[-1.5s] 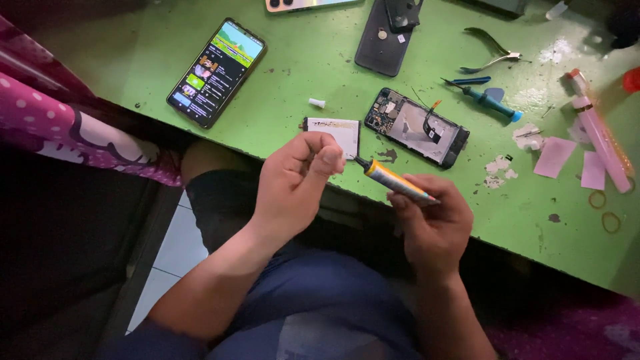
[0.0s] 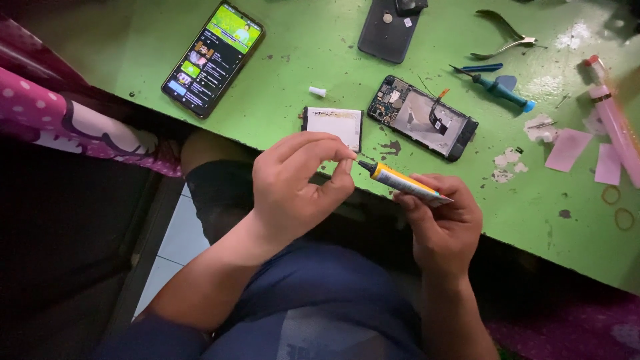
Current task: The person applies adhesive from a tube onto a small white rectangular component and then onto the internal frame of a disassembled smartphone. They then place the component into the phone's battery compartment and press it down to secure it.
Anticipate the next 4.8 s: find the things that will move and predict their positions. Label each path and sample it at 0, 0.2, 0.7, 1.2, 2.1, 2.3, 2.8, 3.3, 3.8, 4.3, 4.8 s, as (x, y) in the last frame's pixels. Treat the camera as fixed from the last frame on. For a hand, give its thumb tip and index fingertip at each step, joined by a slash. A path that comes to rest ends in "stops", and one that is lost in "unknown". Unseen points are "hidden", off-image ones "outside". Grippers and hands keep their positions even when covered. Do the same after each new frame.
yellow and silver adhesive tube: (404, 184) (400, 181) (400, 161) (380, 163) (366, 125) (362, 123) (358, 122) (362, 122) (364, 124) stops
left hand: (341, 153)/(347, 157) (348, 159)/(352, 158) (339, 145)/(338, 140) (316, 126)/(321, 130) (326, 133)/(307, 99) (329, 147)/(309, 102) (325, 153)/(306, 103) (330, 145)/(308, 104) (331, 157)/(313, 104) stops
right hand: (403, 198)/(418, 182) (401, 196)/(411, 178) (418, 171)/(410, 162) (381, 174)/(391, 159) (384, 125)/(370, 115) (377, 121)/(368, 117) (372, 119)/(367, 116) (377, 117)/(368, 115) (380, 122)/(376, 117) stops

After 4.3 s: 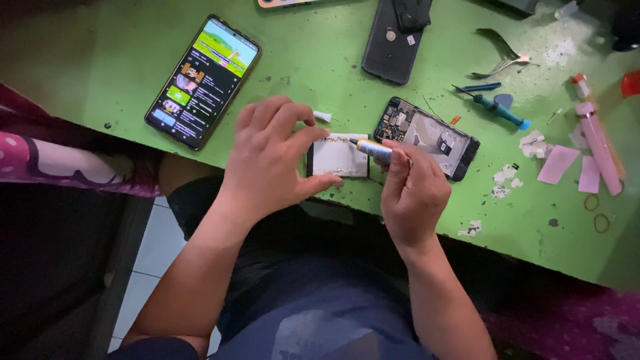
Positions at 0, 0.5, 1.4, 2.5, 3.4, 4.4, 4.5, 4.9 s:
yellow and silver adhesive tube: (380, 151) (380, 152) (384, 155) (383, 157) (390, 157) (388, 160) (386, 160) (401, 154)
right hand: (398, 153)/(389, 144) (398, 154)/(391, 145) (401, 156)/(392, 145) (396, 161)/(392, 151) (404, 162)/(400, 151) (401, 165)/(399, 156) (395, 165)/(397, 159) (427, 151)/(406, 143)

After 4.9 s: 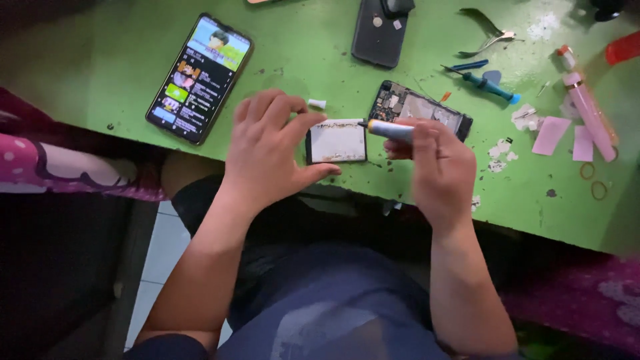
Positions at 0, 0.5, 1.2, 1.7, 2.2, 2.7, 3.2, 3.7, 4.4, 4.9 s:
yellow and silver adhesive tube: (397, 132) (384, 153) (355, 150) (352, 153) (352, 153) (354, 154) (355, 155) (317, 163) (247, 178) (319, 206)
small white tube cap: (317, 103) (317, 103) (317, 103) (317, 103) (317, 103) (317, 103) (317, 103) (317, 103) (317, 103) (348, 102)
left hand: (342, 174)/(318, 120) (337, 178)/(318, 117) (334, 183)/(317, 112) (325, 173)/(322, 115) (312, 168)/(320, 113) (314, 167)/(323, 113) (312, 165)/(322, 113) (314, 163)/(324, 113) (238, 176)/(259, 147) (321, 219)/(334, 174)
right hand: (422, 125)/(401, 122) (394, 144)/(373, 148) (379, 124)/(349, 140) (369, 130)/(347, 140) (370, 133)/(347, 141) (373, 132)/(352, 145) (373, 136)/(355, 143) (339, 157)/(359, 170) (314, 157)/(310, 129) (349, 108)/(344, 99)

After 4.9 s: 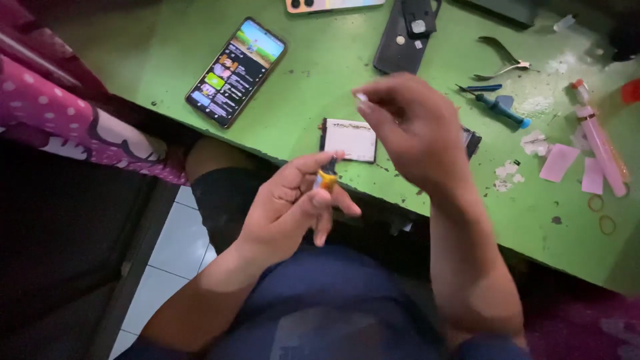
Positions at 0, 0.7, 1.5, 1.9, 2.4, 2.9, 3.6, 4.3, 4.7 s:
yellow and silver adhesive tube: (324, 183) (416, 235) (411, 228) (405, 229) (411, 205) (397, 202) (409, 207) (424, 203) (425, 199)
small white tube cap: (362, 98) (472, 188) (457, 184) (452, 177) (430, 183) (437, 192) (446, 206) (445, 194) (443, 185)
left hand: (324, 192)/(341, 158) (418, 245)/(436, 208) (413, 231)/(433, 203) (411, 224)/(428, 197) (414, 209)/(414, 197) (412, 216)/(398, 187) (430, 220)/(419, 208) (437, 212)/(442, 150) (441, 206)/(443, 156)
right hand: (362, 102)/(359, 95) (487, 190)/(481, 177) (465, 185)/(468, 171) (458, 178)/(463, 166) (435, 181)/(440, 172) (429, 185)/(429, 195) (448, 204)/(436, 204) (450, 202)/(440, 182) (448, 190)/(445, 168)

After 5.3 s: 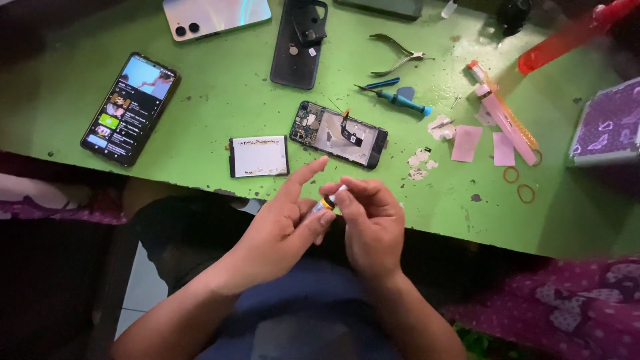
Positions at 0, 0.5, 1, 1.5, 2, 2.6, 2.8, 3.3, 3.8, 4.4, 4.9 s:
yellow and silver adhesive tube: (318, 210) (317, 207) (301, 208) (256, 201) (281, 212) (301, 168) (281, 165) (265, 164) stops
small white tube cap: (339, 192) (337, 191) (323, 192) (335, 144) (346, 102) stops
left hand: (329, 214)/(326, 159) (329, 210)/(327, 156) (317, 209)/(313, 154) (260, 200)/(280, 188) (268, 184)/(282, 177) (241, 183)/(224, 133) (245, 178)/(222, 124) (235, 180)/(219, 132) stops
right hand: (341, 193)/(342, 187) (342, 191)/(343, 185) (327, 191)/(327, 186) (351, 83)/(351, 84) (288, 233)/(279, 217) (308, 161)/(292, 158) (292, 152)/(272, 160) (273, 149)/(259, 162) (273, 151)/(257, 163) (275, 151)/(262, 163) (277, 151)/(265, 164)

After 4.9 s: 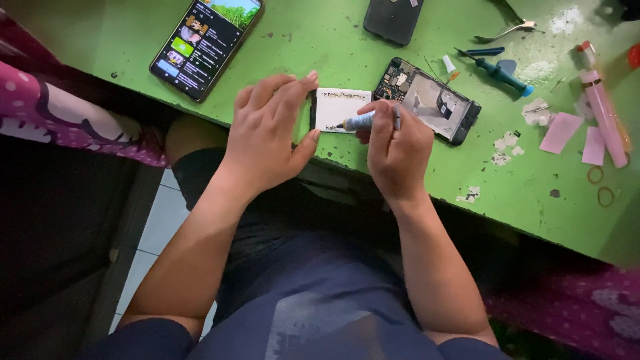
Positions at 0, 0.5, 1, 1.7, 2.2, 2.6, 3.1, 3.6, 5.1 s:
yellow and silver adhesive tube: (366, 121) (363, 136) (366, 155) (373, 151) (371, 152) (377, 151) (380, 151) (383, 150) (400, 144)
left hand: (314, 131)/(314, 79) (315, 131)/(315, 79) (321, 138)/(314, 75) (323, 137)/(320, 104) (324, 136)/(321, 120) stops
right hand: (386, 106)/(358, 120) (368, 127)/(367, 140) (372, 160)/(365, 137) (384, 157)/(372, 139) (381, 155)/(371, 140) (391, 156)/(378, 138) (391, 156)/(380, 139) (395, 153)/(384, 141) (417, 144)/(400, 133)

